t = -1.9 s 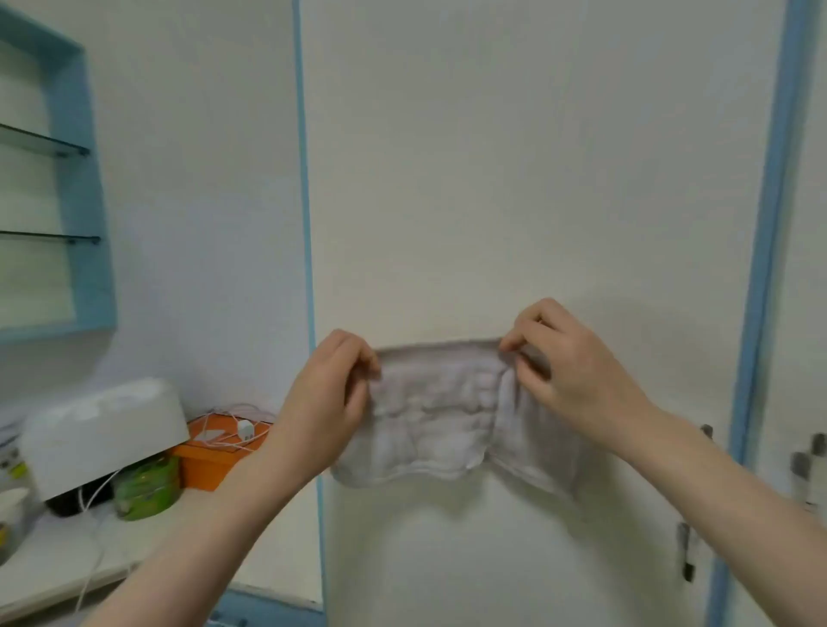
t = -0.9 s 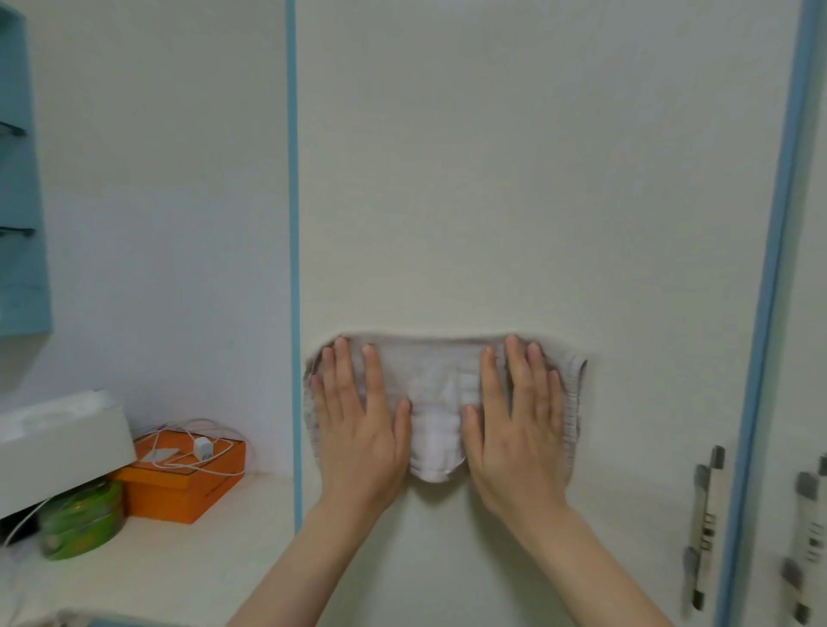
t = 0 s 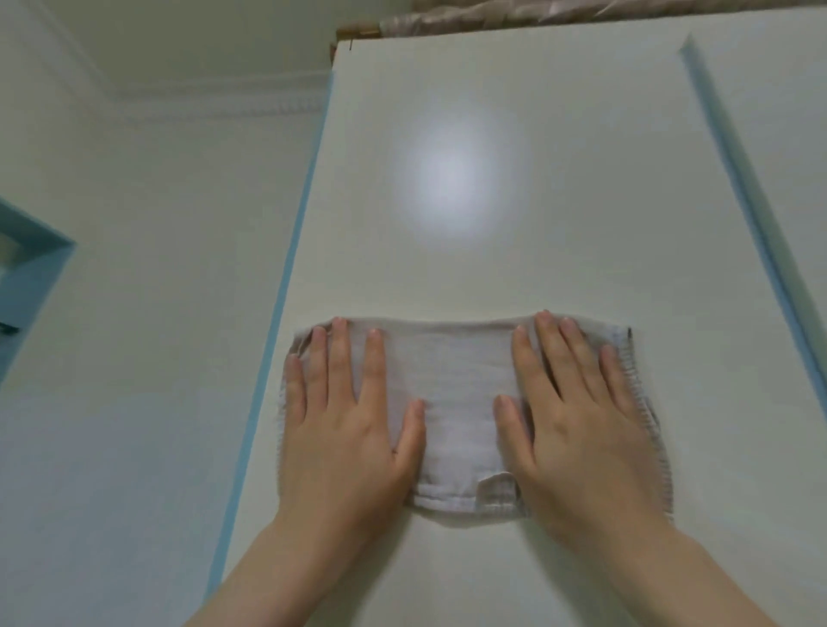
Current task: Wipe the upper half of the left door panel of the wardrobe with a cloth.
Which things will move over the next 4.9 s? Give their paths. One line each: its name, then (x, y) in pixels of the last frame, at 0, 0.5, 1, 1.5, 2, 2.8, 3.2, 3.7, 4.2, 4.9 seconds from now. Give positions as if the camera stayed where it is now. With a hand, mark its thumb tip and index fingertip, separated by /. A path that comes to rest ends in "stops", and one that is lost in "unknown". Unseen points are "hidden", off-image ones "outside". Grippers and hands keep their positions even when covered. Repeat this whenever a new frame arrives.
light gray cloth: (465, 414) (464, 217) (450, 121) (437, 107) (415, 178) (473, 146) (570, 92) (616, 131) (635, 231) (435, 151)
left hand: (408, 402)/(367, 340) (420, 203)/(390, 158) (415, 112)/(390, 78) (420, 103)/(405, 70) (406, 170)/(402, 129) (460, 148)/(431, 113) (569, 94)/(551, 63) (618, 129)/(599, 86) (626, 226)/(621, 168) (427, 146)/(418, 106)
right hand: (510, 393)/(528, 332) (499, 195)/(516, 148) (481, 103)/(481, 77) (450, 95)/(453, 63) (421, 170)/(419, 124) (481, 134)/(480, 98) (579, 82)/(581, 50) (626, 121)/(623, 85) (649, 219)/(646, 166) (444, 142)/(453, 104)

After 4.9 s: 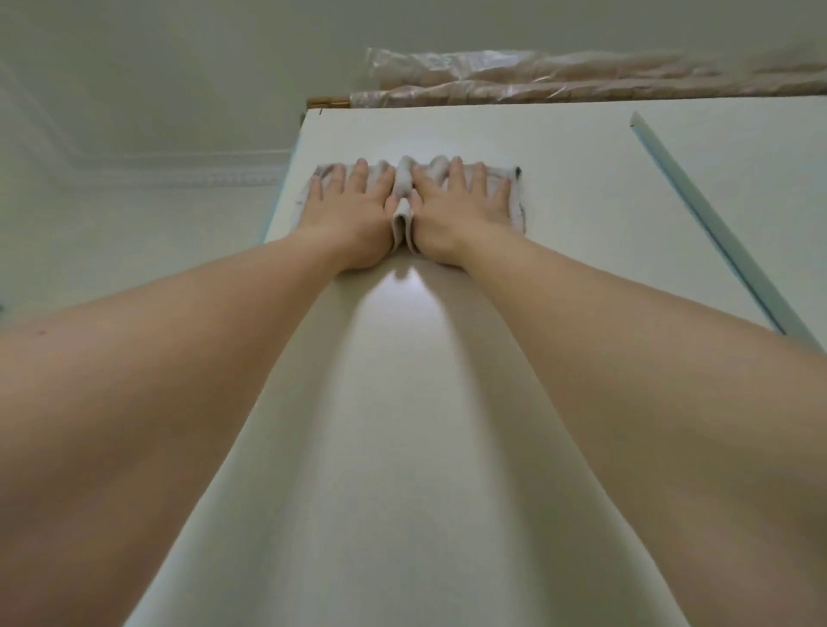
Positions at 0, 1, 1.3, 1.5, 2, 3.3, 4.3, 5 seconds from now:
light gray cloth: (404, 203) (318, 378) (366, 366) (432, 307) (583, 264) (409, 425) outside (774, 578)
left hand: (396, 197)/(386, 160) (299, 372)/(303, 304) (349, 368)/(334, 299) (422, 307)/(408, 248) (575, 261)/(558, 215) (397, 434)/(380, 354) outside (801, 595)/(697, 464)
right hand: (414, 193)/(421, 159) (324, 365)/(333, 292) (375, 351)/(371, 287) (442, 293)/(436, 242) (596, 259)/(589, 211) (418, 409)/(436, 334) outside (788, 571)/(747, 460)

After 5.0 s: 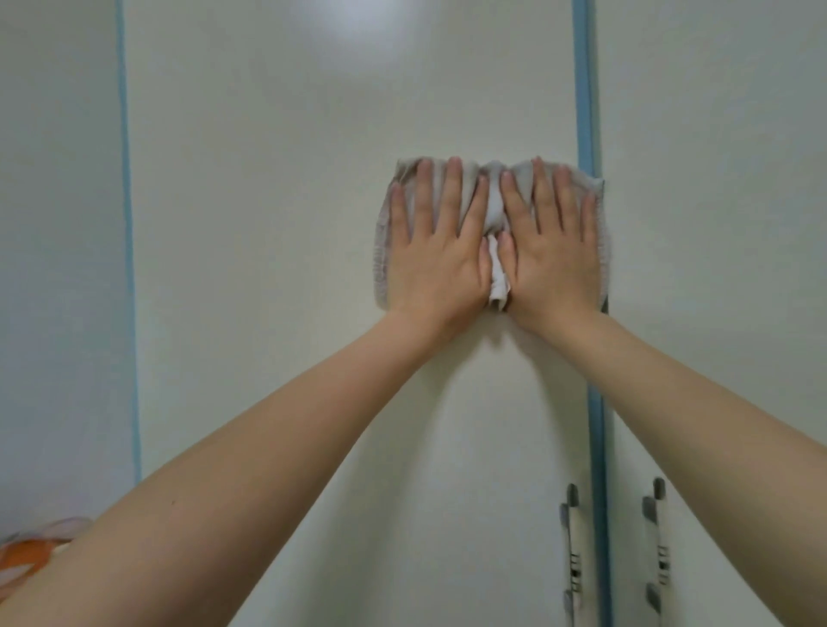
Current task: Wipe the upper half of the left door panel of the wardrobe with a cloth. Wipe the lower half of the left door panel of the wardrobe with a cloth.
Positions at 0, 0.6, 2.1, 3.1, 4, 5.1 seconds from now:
light gray cloth: (494, 233) (512, 384) (212, 572) (466, 543) (546, 542) outside
left hand: (489, 231)/(475, 174) (512, 379)/(508, 327) (206, 571)/(183, 511) (462, 543)/(465, 482) (540, 545)/(511, 469) outside
right hand: (501, 228)/(511, 173) (520, 379)/(538, 318) (225, 560)/(213, 498) (475, 533)/(493, 474) (555, 537)/(586, 466) outside

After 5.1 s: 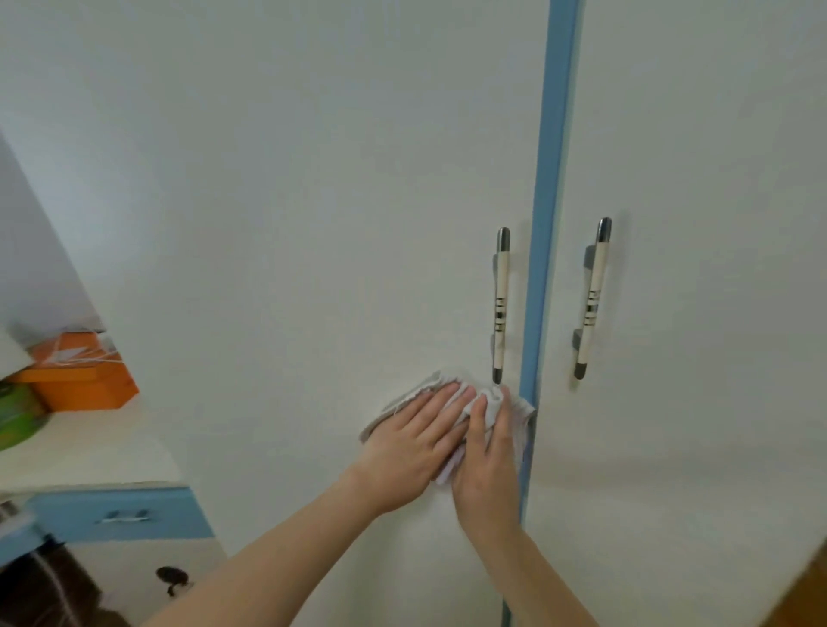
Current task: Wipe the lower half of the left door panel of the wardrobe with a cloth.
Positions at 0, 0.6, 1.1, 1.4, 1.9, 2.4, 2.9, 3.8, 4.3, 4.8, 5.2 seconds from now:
light gray cloth: (460, 427) (242, 378) (227, 461) (249, 503) (346, 439) (446, 443) (443, 519) (256, 491) (272, 550) (295, 585) (331, 509)
left hand: (449, 436)/(472, 393) (220, 379)/(185, 329) (224, 453)/(192, 418) (241, 497)/(223, 461) (340, 439)/(320, 387) (439, 441)/(442, 405) (438, 515)/(445, 483) (246, 499)/(221, 463) (263, 547)/(239, 521) (288, 583)/(266, 557) (324, 512)/(299, 483)
right hand: (447, 435)/(490, 383) (246, 373)/(243, 320) (247, 464)/(221, 432) (255, 502)/(240, 472) (358, 435)/(358, 392) (446, 438)/(458, 399) (446, 511)/(453, 481) (259, 498)/(251, 459) (273, 544)/(264, 520) (300, 578)/(284, 555) (339, 509)/(332, 480)

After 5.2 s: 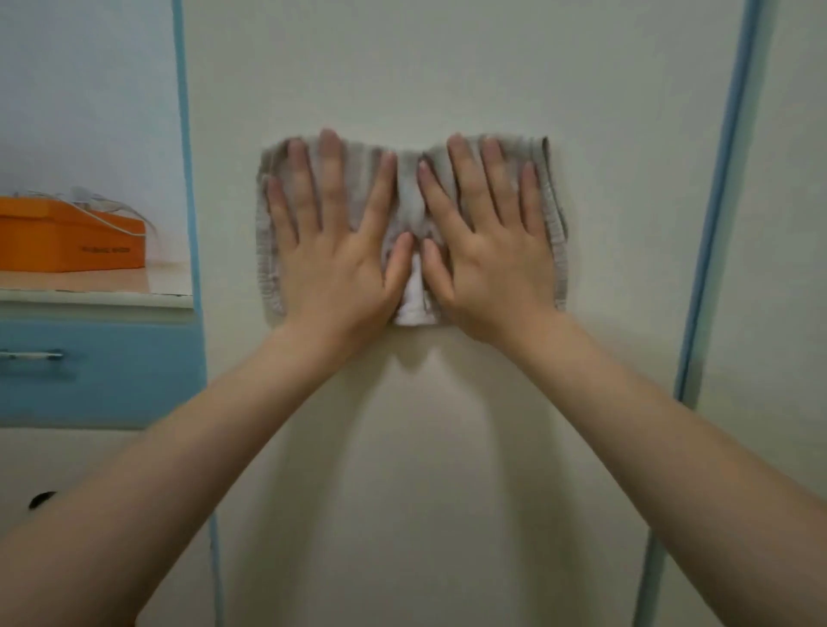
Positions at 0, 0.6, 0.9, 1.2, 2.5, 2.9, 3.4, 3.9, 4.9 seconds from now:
light gray cloth: (413, 233) (518, 311) (527, 419) (532, 485) (595, 555) (573, 606) (418, 485) (331, 592) (278, 524)
left hand: (404, 227)/(378, 149) (515, 305)/(512, 236) (523, 407)/(526, 346) (524, 485)/(530, 414) (591, 558)/(616, 499) (561, 607)/(590, 550) (409, 479)/(394, 417) (329, 583)/(324, 532) (258, 514)/(218, 476)
right hand: (427, 231)/(431, 159) (531, 307)/(546, 247) (534, 410)/(549, 355) (531, 478)/(543, 421) (606, 547)/(644, 508) (574, 604)/(601, 559) (426, 480)/(457, 423) (337, 589)/(339, 534) (259, 514)/(249, 462)

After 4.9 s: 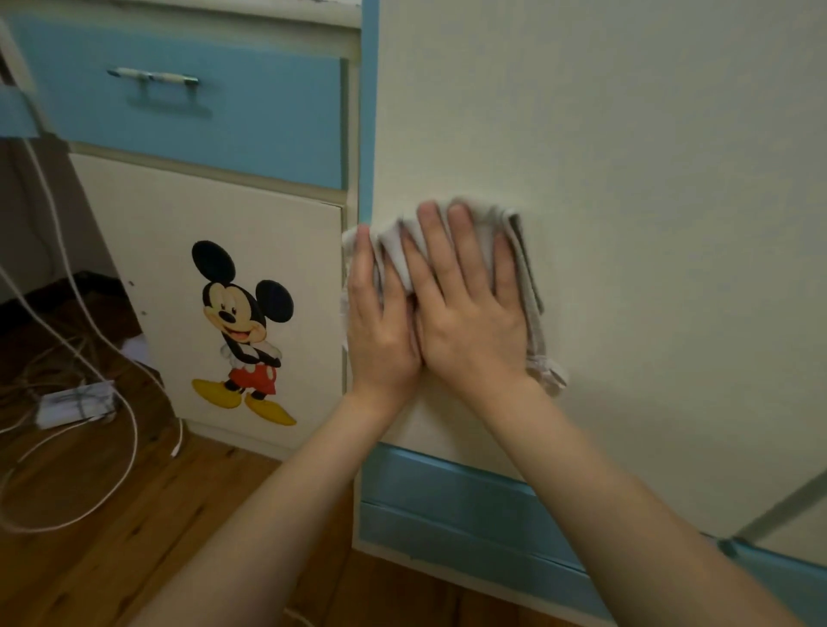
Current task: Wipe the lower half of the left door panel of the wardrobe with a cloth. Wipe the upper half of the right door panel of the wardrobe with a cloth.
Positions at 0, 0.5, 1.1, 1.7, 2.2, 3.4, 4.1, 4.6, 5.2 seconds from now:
light gray cloth: (433, 295) (427, 419) (469, 443) (573, 483) (683, 511) outside hidden hidden hidden
left hand: (409, 284)/(372, 233) (423, 398)/(389, 369) (449, 440)/(408, 406) (510, 492)/(541, 445) (637, 516)/(660, 466) outside unknown
right hand: (416, 280)/(411, 219) (409, 410)/(393, 362) (455, 450)/(443, 404) (606, 501)/(565, 461) (699, 525)/(716, 482) outside unknown

